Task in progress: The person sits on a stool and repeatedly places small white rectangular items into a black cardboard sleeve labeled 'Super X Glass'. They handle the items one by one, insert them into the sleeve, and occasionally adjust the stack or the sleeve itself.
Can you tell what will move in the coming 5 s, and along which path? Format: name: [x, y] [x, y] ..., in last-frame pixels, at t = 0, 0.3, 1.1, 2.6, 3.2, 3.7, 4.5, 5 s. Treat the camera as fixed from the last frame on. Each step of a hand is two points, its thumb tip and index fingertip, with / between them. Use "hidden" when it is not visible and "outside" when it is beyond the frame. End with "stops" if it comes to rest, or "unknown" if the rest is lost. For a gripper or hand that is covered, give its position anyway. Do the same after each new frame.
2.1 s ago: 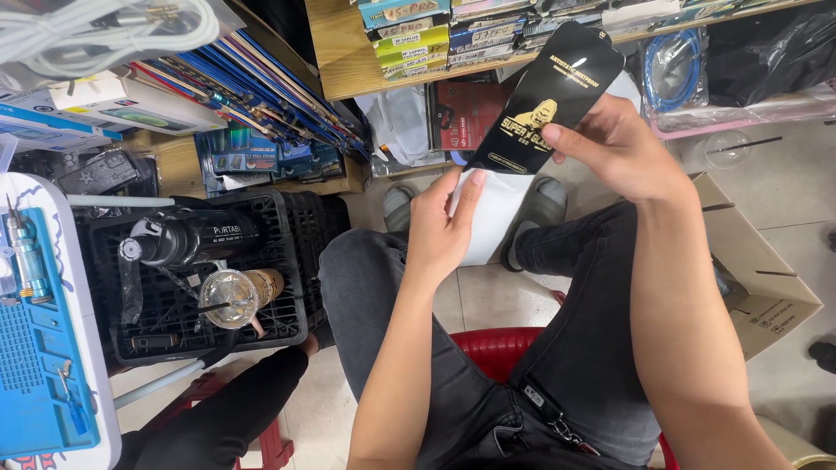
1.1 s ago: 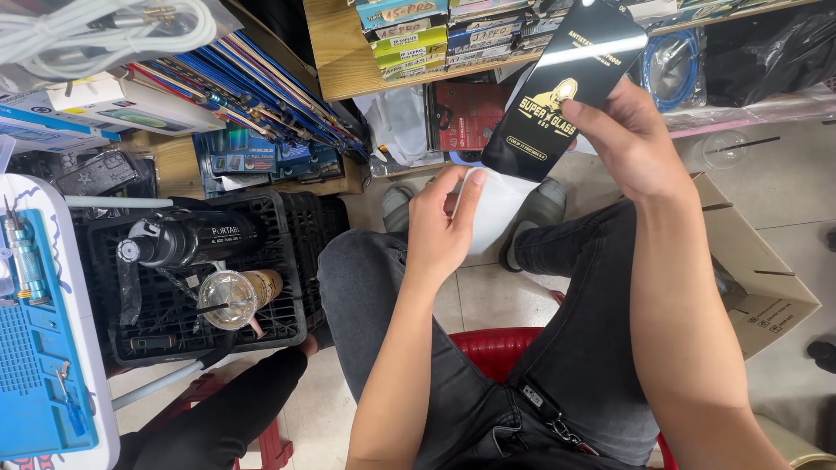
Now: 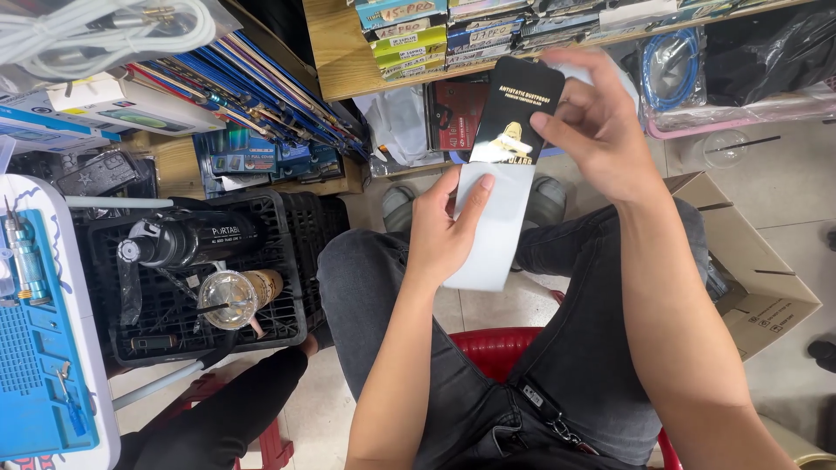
white paper sleeve: [487, 226] [484, 224] [501, 205] [520, 201] [540, 228] [548, 237] hidden hidden
stack of white sleeved screen protectors: hidden hidden hidden [647, 312] [748, 279] [635, 314] [562, 283] [493, 235]
left hand: [486, 180]/[492, 187] [482, 176]/[477, 202] [491, 180]/[487, 171] [511, 169]/[506, 166] [505, 194]/[533, 172] [551, 211]/[569, 180] [574, 260]/[592, 294] [475, 201]/[504, 139]
right hand: [535, 118]/[544, 61] [519, 138]/[524, 59] [550, 140]/[534, 131] [652, 324]/[664, 306] [762, 302]/[777, 284] [696, 333]/[651, 296] [583, 268]/[582, 186] [708, 212]/[718, 202]

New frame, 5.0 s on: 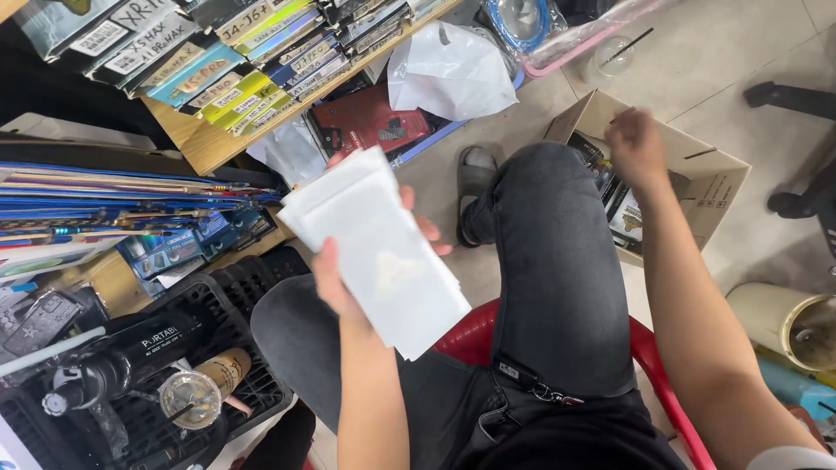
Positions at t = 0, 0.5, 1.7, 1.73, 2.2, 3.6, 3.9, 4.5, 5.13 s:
stack of white sleeved screen protectors: [376, 253] [371, 245] [295, 266] [293, 264] [296, 249] [290, 254] [295, 251] [306, 247] [312, 253]
Super X Glass cardboard box: hidden hidden [377, 175] [378, 178] [404, 229] [433, 248] [423, 242] [428, 258] [428, 262]
left hand: [336, 233]/[353, 157] [289, 211]/[318, 166] [219, 268]/[255, 229] [217, 270]/[244, 232] [229, 259]/[216, 234] [237, 232]/[214, 220] [238, 223]/[227, 206] [251, 218]/[230, 213] [252, 235]/[231, 242]
right hand: [611, 128]/[618, 114] [570, 184]/[593, 159] [378, 235]/[362, 127] [382, 241]/[368, 138] [413, 282]/[375, 196] [418, 288]/[374, 210] [413, 290]/[368, 209] [420, 297]/[371, 224] [418, 289]/[371, 226]

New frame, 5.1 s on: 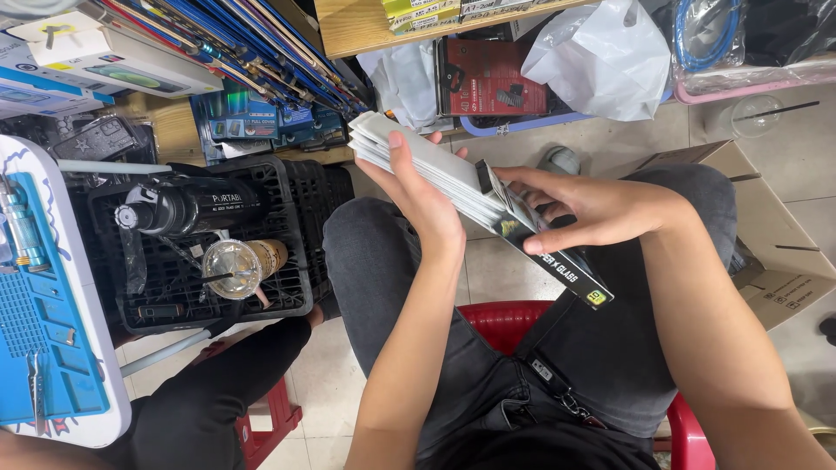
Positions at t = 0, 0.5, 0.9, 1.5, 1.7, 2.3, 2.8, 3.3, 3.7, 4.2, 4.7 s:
stack of white sleeved screen protectors: [432, 175] [433, 171] [429, 171] [509, 161] [517, 153] [528, 150] hidden hidden hidden hidden hidden
Super X Glass cardboard box: [541, 232] [545, 231] [537, 233] [536, 191] [544, 188] [554, 200] [550, 185] [560, 134] [546, 128] [532, 133] [538, 137]
left hand: [399, 130]/[352, 131] [393, 121]/[353, 121] [381, 140]/[353, 136] [492, 154]/[491, 106] [506, 158]/[511, 105] [543, 169]/[533, 123] [543, 166]/[526, 121] [579, 196]/[515, 94] [544, 187]/[509, 88] [531, 190]/[505, 92] [538, 191]/[517, 97]
right hand: [526, 253]/[490, 174] [525, 259]/[494, 179] [514, 255]/[487, 176] [531, 202]/[512, 112] [538, 191]/[518, 107] [556, 183]/[519, 123] [560, 170]/[521, 113] [643, 94]/[579, 41] [602, 93]/[575, 57] [584, 95]/[564, 67] [592, 94]/[575, 75]

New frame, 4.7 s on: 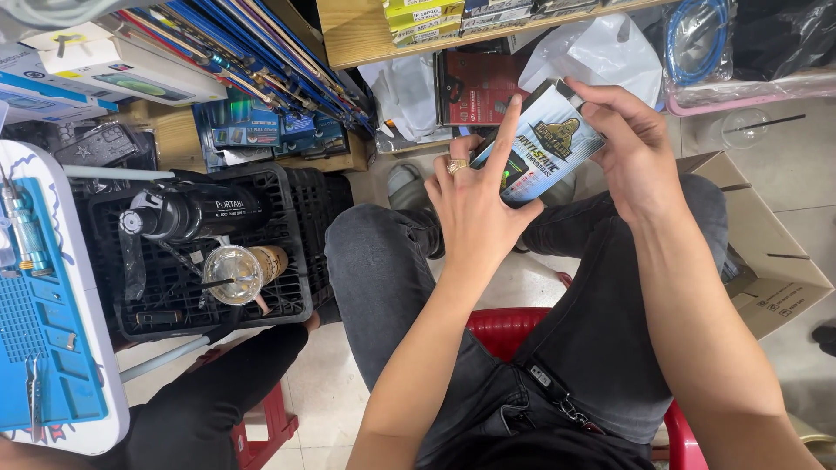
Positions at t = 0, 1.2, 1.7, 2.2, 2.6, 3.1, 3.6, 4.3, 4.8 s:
Super X Glass cardboard box: [536, 148] [540, 153] [542, 154] [546, 150] [546, 152] [552, 154] [539, 186] [548, 194] [543, 204]
left hand: [536, 199]/[516, 109] [539, 205]/[516, 110] [541, 206]/[518, 111] [548, 201]/[508, 106] [571, 201]/[503, 109] [581, 196]/[502, 106] [482, 139]/[497, 121] [505, 148]/[508, 140] [498, 151]/[506, 140]
right hand: [587, 107]/[571, 89] [582, 103]/[581, 116] [584, 103]/[585, 117] [562, 120]/[563, 103] [560, 114]/[554, 90] [566, 111]/[586, 84] [538, 148]/[575, 100] [547, 145]/[572, 113] [578, 116]/[563, 123]

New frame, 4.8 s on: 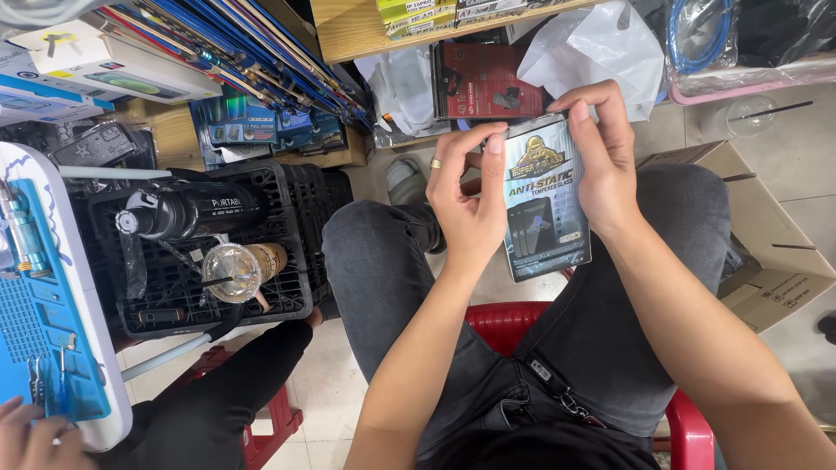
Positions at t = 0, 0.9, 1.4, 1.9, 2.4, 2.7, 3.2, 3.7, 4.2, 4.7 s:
Super X Glass cardboard box: [542, 197] [541, 199] [539, 196] [543, 192] [555, 154] [559, 153] [554, 151] [545, 153] [544, 176] [533, 281]
left hand: [495, 144]/[503, 133] [489, 138]/[503, 130] [521, 144]/[518, 115] [522, 142]/[515, 110] [565, 196]/[517, 117] [554, 201]/[523, 117] [550, 197]/[514, 120] [549, 205]/[516, 102] [557, 208]/[513, 121] [533, 252]/[511, 210]
right hand: [577, 107]/[562, 114] [529, 145]/[544, 123] [535, 137]/[539, 111] [542, 132]/[548, 115] [603, 99]/[592, 108] [590, 107]/[579, 99] [612, 89]/[583, 91] [579, 113]/[561, 89] [594, 128]/[568, 106] [583, 230]/[563, 216]

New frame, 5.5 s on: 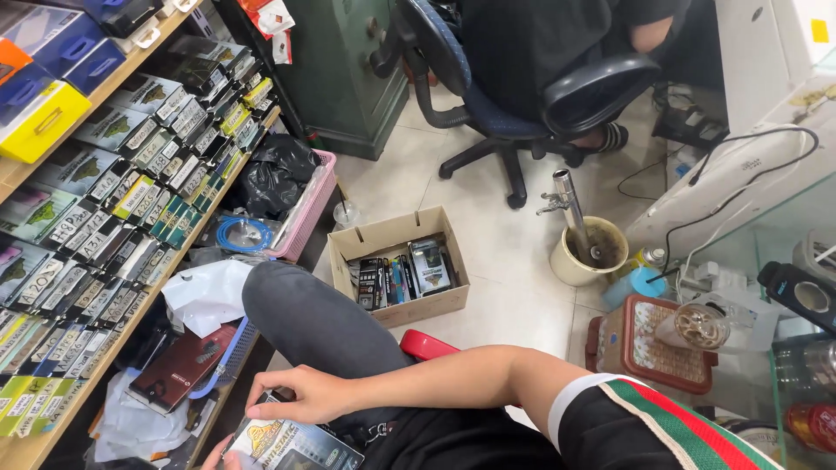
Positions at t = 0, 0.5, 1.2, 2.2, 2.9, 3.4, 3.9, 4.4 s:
Super X Glass cardboard box: [293, 446] [297, 458] [285, 467] [287, 465] [283, 459] outside outside outside
left hand: [231, 434]/[235, 426] [223, 456]/[233, 450] [215, 454]/[232, 455] [202, 463]/outside [214, 460]/[225, 453] outside/[142, 466] outside outside
right hand: [254, 412]/[253, 412] [252, 404]/[247, 417] [252, 436]/[240, 434] [260, 434]/[258, 413] [255, 430]/[244, 407] [177, 440]/[150, 401] [211, 416]/[215, 420] [221, 428]/[213, 432]

